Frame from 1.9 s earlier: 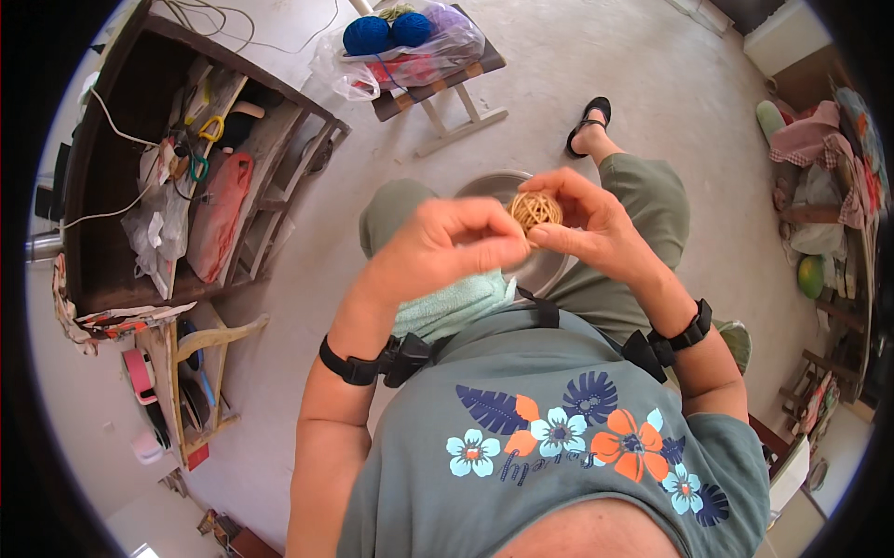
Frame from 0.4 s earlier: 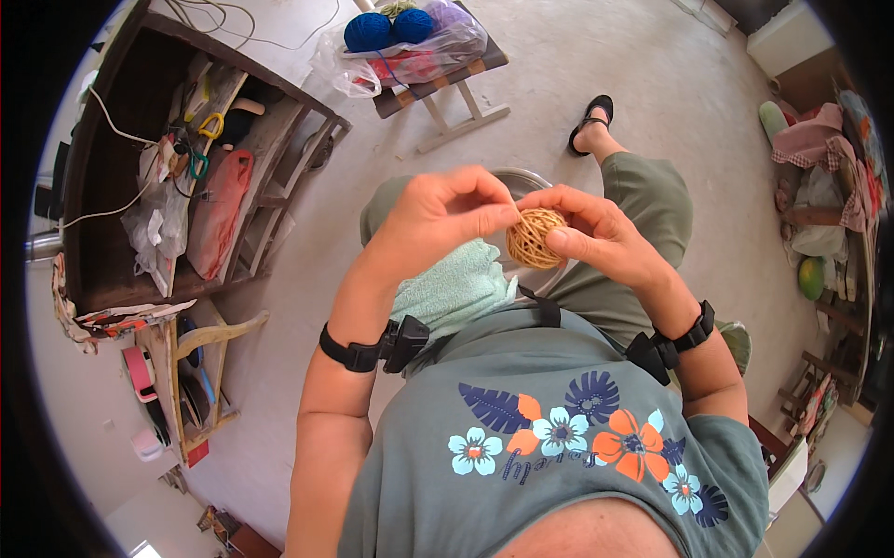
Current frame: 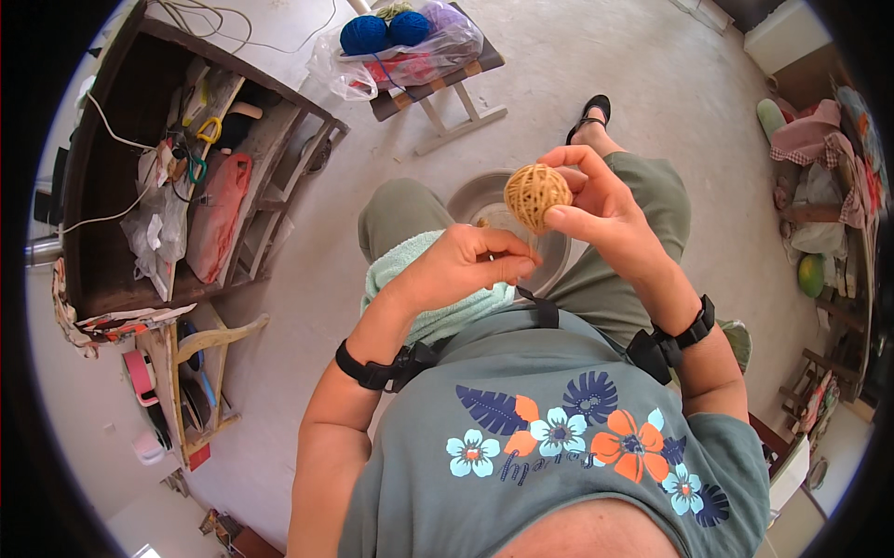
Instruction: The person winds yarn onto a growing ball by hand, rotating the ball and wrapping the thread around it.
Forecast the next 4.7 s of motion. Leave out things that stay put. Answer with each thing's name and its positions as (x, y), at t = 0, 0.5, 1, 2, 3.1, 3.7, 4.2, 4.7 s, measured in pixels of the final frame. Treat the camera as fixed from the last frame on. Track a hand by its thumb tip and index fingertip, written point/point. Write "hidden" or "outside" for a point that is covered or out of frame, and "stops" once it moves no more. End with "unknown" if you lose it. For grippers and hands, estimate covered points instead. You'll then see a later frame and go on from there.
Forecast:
tan yarn ball: (538, 197) (540, 229) (538, 235) (547, 203) (530, 206) (543, 203) (531, 244) (531, 227)
left hand: (524, 268)/(532, 266) (506, 216)/(510, 215) (508, 228)/(509, 223) (515, 237)/(524, 238) (506, 279)/(511, 280) (514, 244)/(521, 245) (496, 217)/(499, 218) (508, 265)/(510, 266)
right hand: (551, 213)/(538, 165) (563, 228)/(528, 192) (546, 235)/(526, 198) (569, 215)/(536, 172) (537, 222)/(523, 174) (564, 228)/(538, 167) (544, 254)/(514, 212) (539, 235)/(519, 197)

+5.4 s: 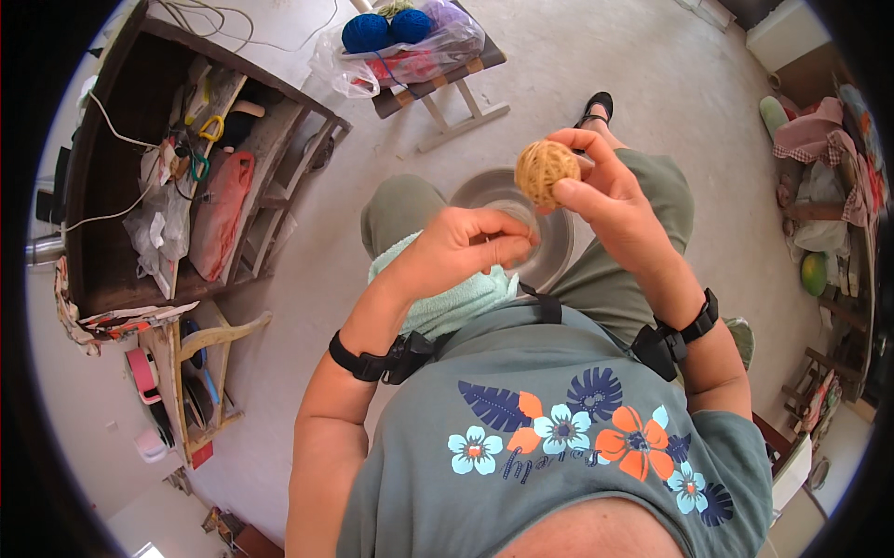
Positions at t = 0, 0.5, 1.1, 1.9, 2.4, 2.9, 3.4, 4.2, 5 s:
tan yarn ball: (548, 173) (539, 230) (538, 243) (538, 254) (538, 196) (550, 203) (535, 251) (534, 262) (532, 235)
left hand: (519, 244)/(530, 239) (507, 207)/(511, 206) (513, 233)/(510, 229) (505, 228)/(508, 224) (519, 262)/(524, 256) (516, 240)/(520, 236) (506, 224)/(509, 220) (496, 224)/(499, 219) (495, 207)/(499, 203)
right hand: (562, 185)/(545, 146) (560, 232)/(527, 197) (547, 239)/(522, 215) (548, 246)/(522, 220) (547, 211)/(533, 165) (576, 204)/(535, 165) (542, 245)/(515, 223) (545, 250)/(508, 238) (546, 242)/(517, 200)

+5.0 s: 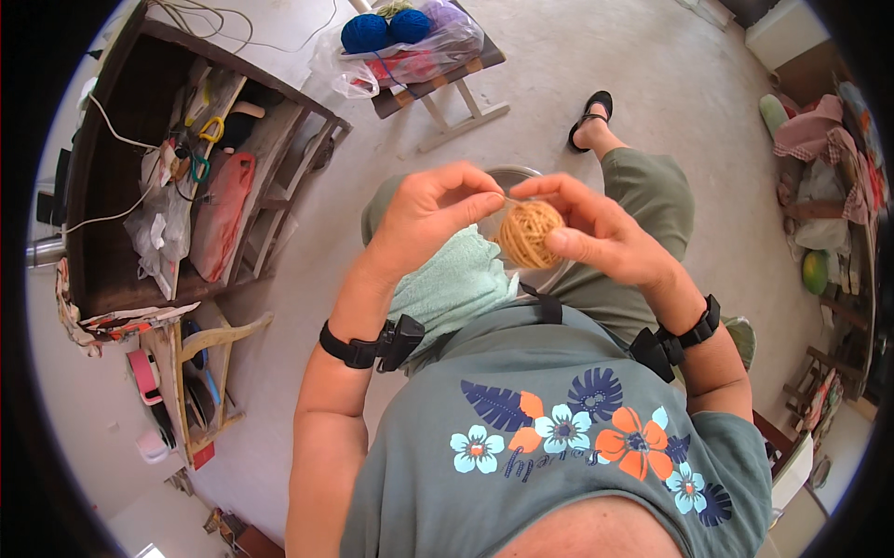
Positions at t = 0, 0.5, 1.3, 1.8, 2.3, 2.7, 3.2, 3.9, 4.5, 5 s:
tan yarn ball: (532, 234) (533, 222) (532, 242) (536, 192) (543, 199) (531, 246) (535, 197) (537, 192) (547, 179) (579, 169)
left hand: (495, 206)/(499, 203) (508, 248)/(509, 242) (508, 237)/(508, 229) (516, 266)/(522, 262) (510, 231)/(517, 229) (505, 227)/(503, 221) (514, 272)/(519, 265) (514, 269)/(521, 263) (520, 257)/(527, 256) (524, 212)/(525, 211)
right hand: (546, 241)/(517, 200) (538, 239)/(518, 194) (540, 244)/(518, 210) (552, 211)/(534, 163) (565, 212)/(532, 169) (540, 248)/(514, 217) (546, 221)/(530, 168) (549, 214)/(535, 167) (559, 199)/(546, 151) (612, 166)/(576, 130)

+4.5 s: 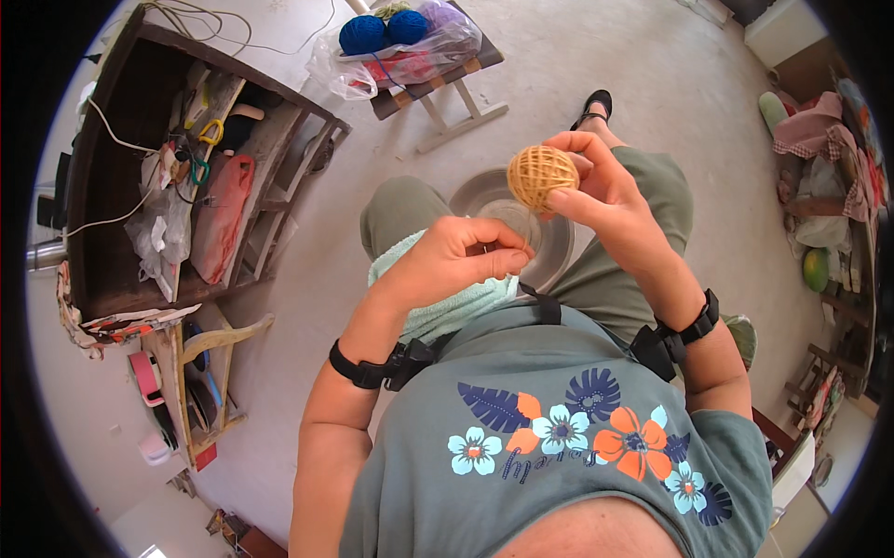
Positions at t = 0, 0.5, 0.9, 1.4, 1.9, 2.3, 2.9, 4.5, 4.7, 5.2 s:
tan yarn ball: (542, 179) (574, 167) (557, 220) (545, 192) (548, 184) (538, 237) (533, 212) (557, 199) (552, 170) (563, 234)
left hand: (517, 258)/(523, 256) (520, 211)/(522, 211) (521, 201)/(526, 200) (534, 253)/(539, 248) (522, 237)/(529, 239) (505, 209)/(506, 207) (512, 249)/(519, 242) (506, 219)/(515, 220) (520, 239)/(530, 239) (504, 206)/(510, 219)
right hand: (554, 198)/(541, 150) (607, 165)/(571, 129) (566, 209)/(544, 193) (547, 210)/(544, 169) (566, 206)/(546, 151) (549, 245)/(523, 203) (533, 231)/(522, 188) (575, 211)/(535, 179) (573, 178)/(546, 138) (579, 204)/(531, 212)

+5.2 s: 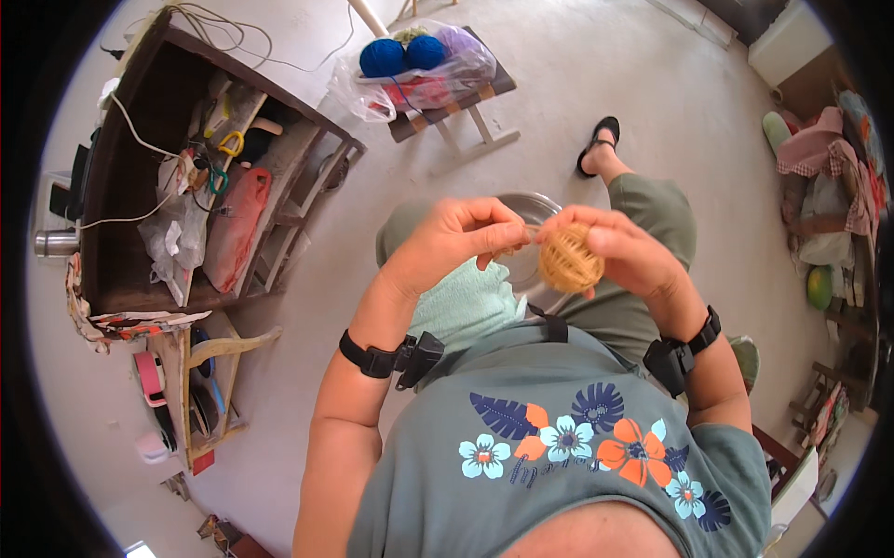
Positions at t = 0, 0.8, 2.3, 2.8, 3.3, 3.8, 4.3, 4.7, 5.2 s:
tan yarn ball: (571, 258) (629, 204) (568, 273) (566, 275) (583, 259) (577, 264) stops
left hand: (518, 231)/(522, 243) (504, 218)/(520, 209) (529, 233)/(535, 226) (518, 228)/(524, 227) (510, 210)/(512, 215) (494, 203)/(505, 208) (505, 201)/(519, 205) (508, 202)/(523, 209) (490, 190)/(499, 201)
right hand: (586, 230)/(542, 237) (666, 179)/(590, 173) (531, 239)/(526, 224) (537, 241)/(534, 246) (560, 210)/(562, 229) (553, 216)/(556, 237) (546, 211)/(535, 223) (556, 210)/(551, 229) (560, 208)/(556, 231)

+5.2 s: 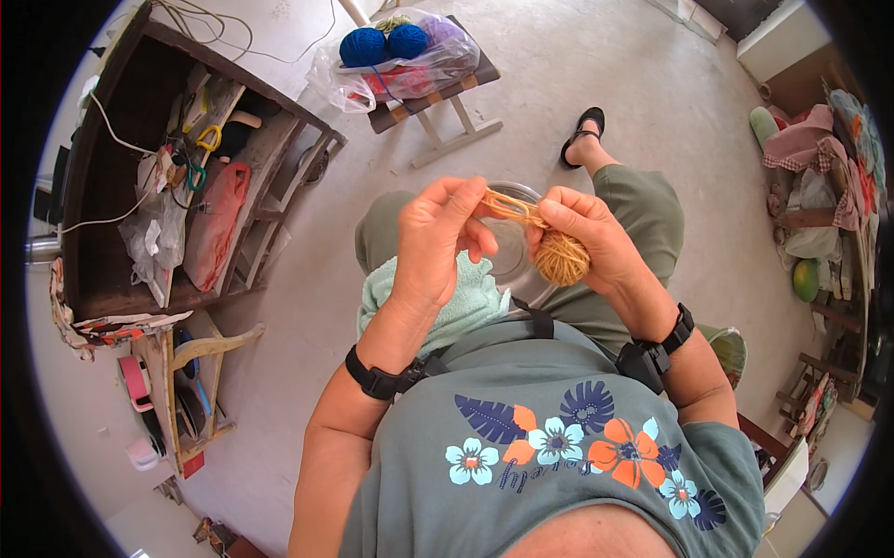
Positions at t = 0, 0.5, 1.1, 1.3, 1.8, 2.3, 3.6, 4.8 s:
tan yarn ball: (563, 257) (569, 248) (583, 257) (601, 255) (623, 251) (564, 241) (529, 243) (526, 193)
left hand: (473, 181)/(482, 193) (440, 175)/(462, 187) (383, 168)/(410, 169) (344, 172)/(371, 173) (320, 185)/(342, 188) (540, 267)/(546, 202) (487, 212)/(495, 211) (515, 237)/(516, 235)
right hand: (547, 200)/(543, 224) (564, 187)/(557, 203) (571, 197)/(561, 221) (590, 198)/(585, 223) (615, 192)/(610, 215) (571, 167)/(541, 194) (549, 247)/(520, 214) (526, 201)/(525, 172)

